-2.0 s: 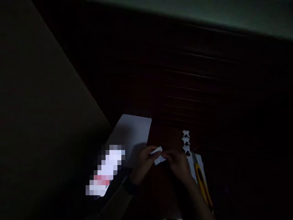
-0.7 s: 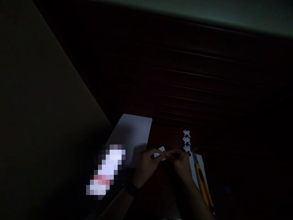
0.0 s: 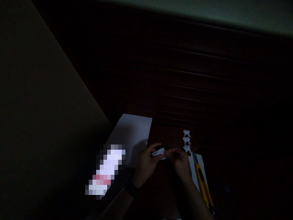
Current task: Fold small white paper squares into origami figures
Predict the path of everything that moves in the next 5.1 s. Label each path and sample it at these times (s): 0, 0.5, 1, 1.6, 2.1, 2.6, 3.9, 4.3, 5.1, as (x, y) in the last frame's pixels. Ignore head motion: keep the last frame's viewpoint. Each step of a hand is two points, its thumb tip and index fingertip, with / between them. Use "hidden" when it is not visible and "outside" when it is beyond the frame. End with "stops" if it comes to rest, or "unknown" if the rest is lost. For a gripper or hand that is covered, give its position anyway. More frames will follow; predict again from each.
small folded white origami paper: (159, 153) (159, 153) (159, 152) (159, 162) (160, 163) (159, 155) (159, 150) (159, 152) (159, 154)
left hand: (163, 154)/(161, 145) (162, 154)/(160, 147) (162, 153)/(161, 149) (164, 162)/(163, 153) (165, 161)/(166, 153) (161, 151)/(161, 149) (162, 154)/(161, 147) (162, 154)/(161, 148) (162, 157)/(162, 152)
right hand: (167, 152)/(167, 154) (167, 151)/(166, 153) (167, 151)/(166, 153) (166, 157)/(166, 156) (166, 156)/(165, 152) (165, 155)/(165, 149) (166, 153)/(166, 148) (166, 154)/(164, 150) (165, 157)/(163, 156)

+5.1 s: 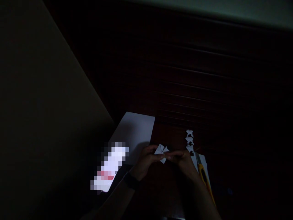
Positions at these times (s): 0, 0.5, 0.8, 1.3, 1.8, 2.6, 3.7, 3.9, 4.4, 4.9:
left hand: (165, 155)/(164, 151) (165, 156)/(165, 151) (164, 156)/(164, 151) (162, 154)/(162, 150) (163, 153)/(163, 151) (164, 152)/(164, 153) (163, 150)/(163, 148) (164, 150)/(164, 148) (166, 152)/(166, 149) (164, 150)/(163, 150)
right hand: (168, 156)/(166, 154) (168, 153)/(167, 152) (168, 155)/(167, 155) (169, 155)/(164, 156) (167, 151)/(166, 152) (168, 151)/(168, 151) (168, 150)/(170, 150) (168, 150)/(168, 147) (168, 152)/(171, 147) (164, 156)/(167, 147)

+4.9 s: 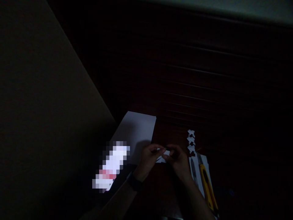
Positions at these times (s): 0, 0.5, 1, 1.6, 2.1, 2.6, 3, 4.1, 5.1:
small folded white origami paper: (163, 156) (164, 159) (164, 160) (164, 154) (166, 146) (164, 146) (165, 146) (164, 145) (161, 145)
left hand: (165, 149)/(165, 149) (168, 153)/(167, 152) (169, 156)/(169, 152) (165, 149)/(165, 150) (163, 147)/(164, 146) (165, 149)/(166, 148) (165, 151)/(167, 149) (166, 151)/(167, 148) (164, 151)/(165, 147)
right hand: (165, 156)/(169, 147) (167, 157)/(169, 148) (166, 162)/(167, 150) (168, 154)/(170, 143) (171, 151)/(170, 151) (170, 152)/(168, 149) (169, 152)/(168, 150) (169, 152)/(167, 152) (169, 156)/(166, 151)

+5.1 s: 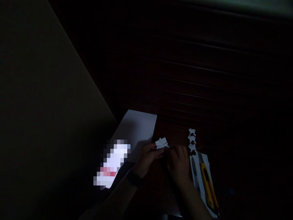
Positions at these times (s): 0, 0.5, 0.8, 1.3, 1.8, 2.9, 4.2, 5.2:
left hand: (164, 149)/(166, 146) (165, 149)/(166, 146) (166, 149)/(167, 145) (164, 148)/(166, 145) (163, 148)/(165, 145) (161, 143)/(162, 142) (163, 144)/(162, 142) (164, 146)/(163, 143)
right hand: (169, 154)/(166, 149) (170, 151)/(169, 147) (170, 151)/(170, 146) (172, 155)/(165, 148) (174, 155)/(167, 147) (171, 153)/(169, 147) (165, 151)/(162, 153) (166, 151)/(164, 153)

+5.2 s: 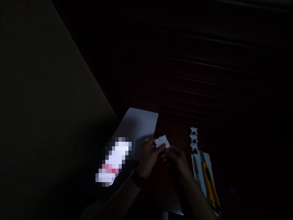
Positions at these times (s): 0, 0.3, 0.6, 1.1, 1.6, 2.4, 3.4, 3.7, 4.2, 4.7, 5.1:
small folded white origami paper: (162, 142) (164, 145) (166, 145) (168, 149) (169, 152) (168, 151) (163, 148) (164, 149) (163, 148) (166, 149) (166, 151)
left hand: (166, 144)/(164, 141) (168, 147)/(168, 146) (167, 145)/(168, 143) (168, 146)/(167, 146) (169, 147)/(168, 148) (168, 148)/(167, 148) (166, 145)/(166, 142) stops
right hand: (168, 149)/(165, 151) (166, 153)/(168, 153) (167, 154)/(167, 154) (167, 153)/(168, 147) (167, 154)/(169, 147) (166, 156)/(169, 146) (172, 155)/(174, 145) (170, 154)/(169, 149) (170, 151)/(168, 149) (174, 148)/(171, 147) (174, 147)/(171, 148)

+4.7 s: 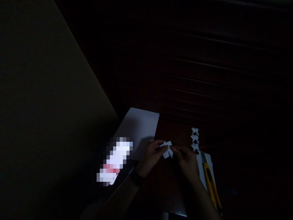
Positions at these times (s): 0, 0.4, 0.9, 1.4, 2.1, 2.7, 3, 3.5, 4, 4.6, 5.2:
left hand: (169, 146)/(168, 143) (169, 146)/(169, 143) (169, 147)/(168, 142) (170, 148)/(168, 143) (171, 154)/(169, 144) (171, 152)/(170, 145) (171, 152)/(169, 146) (171, 153)/(169, 146) (170, 156)/(169, 146) (173, 156)/(170, 146) (169, 149)/(168, 151)

